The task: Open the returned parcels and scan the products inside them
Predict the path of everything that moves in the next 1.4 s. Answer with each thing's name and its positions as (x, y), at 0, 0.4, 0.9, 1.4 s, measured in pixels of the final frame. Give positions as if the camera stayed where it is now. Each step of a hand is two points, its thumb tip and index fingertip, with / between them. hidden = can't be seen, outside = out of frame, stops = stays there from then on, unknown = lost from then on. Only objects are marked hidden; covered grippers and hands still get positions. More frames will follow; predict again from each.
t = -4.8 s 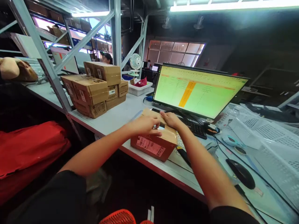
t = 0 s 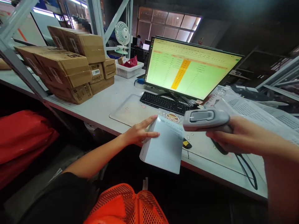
grey barcode scanner: hidden (199, 117) (202, 118) (202, 130)
white product box: (163, 145) (160, 139) (146, 113) (146, 114)
left hand: (148, 141)/(157, 135) (144, 134)/(148, 122) (140, 123)/(134, 113) (140, 124)/(135, 113)

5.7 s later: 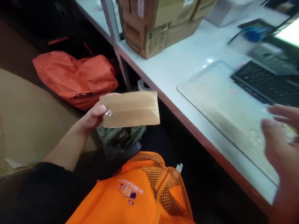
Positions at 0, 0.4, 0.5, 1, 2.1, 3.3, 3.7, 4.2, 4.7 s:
black and yellow utility knife: hidden (273, 168) (273, 168) (273, 168) (273, 168) (276, 151) outside (297, 158) (295, 167)
small cardboard parcel: (130, 109) (258, 103) (270, 112) (264, 115) (260, 117) (261, 122) (259, 127) (257, 126) (253, 133)
left hand: (112, 106)/(122, 97) (238, 74)/(228, 90) (261, 81)/(236, 94) (265, 86)/(234, 97) (231, 126)/(236, 92) (231, 129)/(239, 96) (232, 131)/(242, 97) (229, 131)/(239, 101) (227, 131)/(242, 104)

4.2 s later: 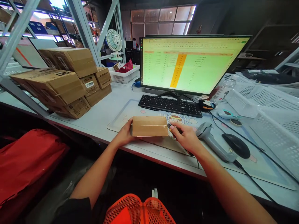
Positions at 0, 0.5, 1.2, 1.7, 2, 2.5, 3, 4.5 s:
black and yellow utility knife: (177, 131) (179, 136) (168, 123) (161, 123) (175, 120) (160, 119) (187, 135) (196, 141)
small cardboard parcel: (150, 127) (151, 131) (143, 122) (144, 123) (145, 119) (154, 131) (147, 130) (147, 132)
left hand: (141, 137)/(137, 119) (141, 138)/(138, 120) (143, 130)/(146, 111) (145, 129)/(147, 111) (148, 130)/(137, 108) (147, 138)/(142, 116) (136, 136)/(135, 117) (146, 138)/(141, 120)
right hand: (171, 127)/(167, 126) (173, 135)/(169, 135) (163, 120)/(163, 121) (161, 126)/(161, 127) (173, 124)/(171, 123) (162, 122)/(160, 122) (185, 138)/(183, 138) (177, 135)/(177, 132)

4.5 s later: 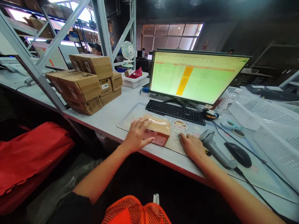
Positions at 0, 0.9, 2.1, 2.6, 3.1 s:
black and yellow utility knife: (199, 146) (182, 141) stops
small cardboard parcel: (155, 131) (157, 128) (154, 131) (156, 137) (165, 135)
left hand: (153, 136)/(151, 120) (158, 131)/(158, 126) (155, 132)/(152, 126) (154, 127)/(153, 121) (153, 109)/(151, 111)
right hand: (181, 138)/(181, 136) (161, 113)/(165, 120) (161, 113)/(164, 121) (165, 115)/(171, 125) (175, 116)/(178, 125)

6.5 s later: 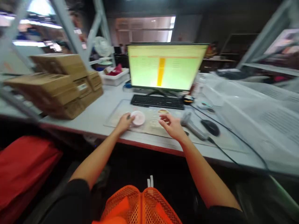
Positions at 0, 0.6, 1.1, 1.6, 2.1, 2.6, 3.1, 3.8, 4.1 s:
grey barcode scanner: (193, 127) (193, 127) (193, 127) (193, 127) (193, 127) (193, 127) (193, 127) (175, 122) (169, 120)
clear plastic wrap bag: hidden (133, 123) (133, 123) (131, 105) (159, 110) hidden hidden hidden hidden
round container with blue label: hidden (132, 121) (132, 121) (134, 122) (135, 123) (134, 124) (148, 118) (152, 124) (151, 123)
round white container: (164, 116) (153, 111) (157, 115) stops
right hand: (159, 122)/(159, 118) (148, 114)/(153, 106) (140, 116)/(139, 114) (143, 115)/(143, 113) (156, 111)/(154, 111) unknown

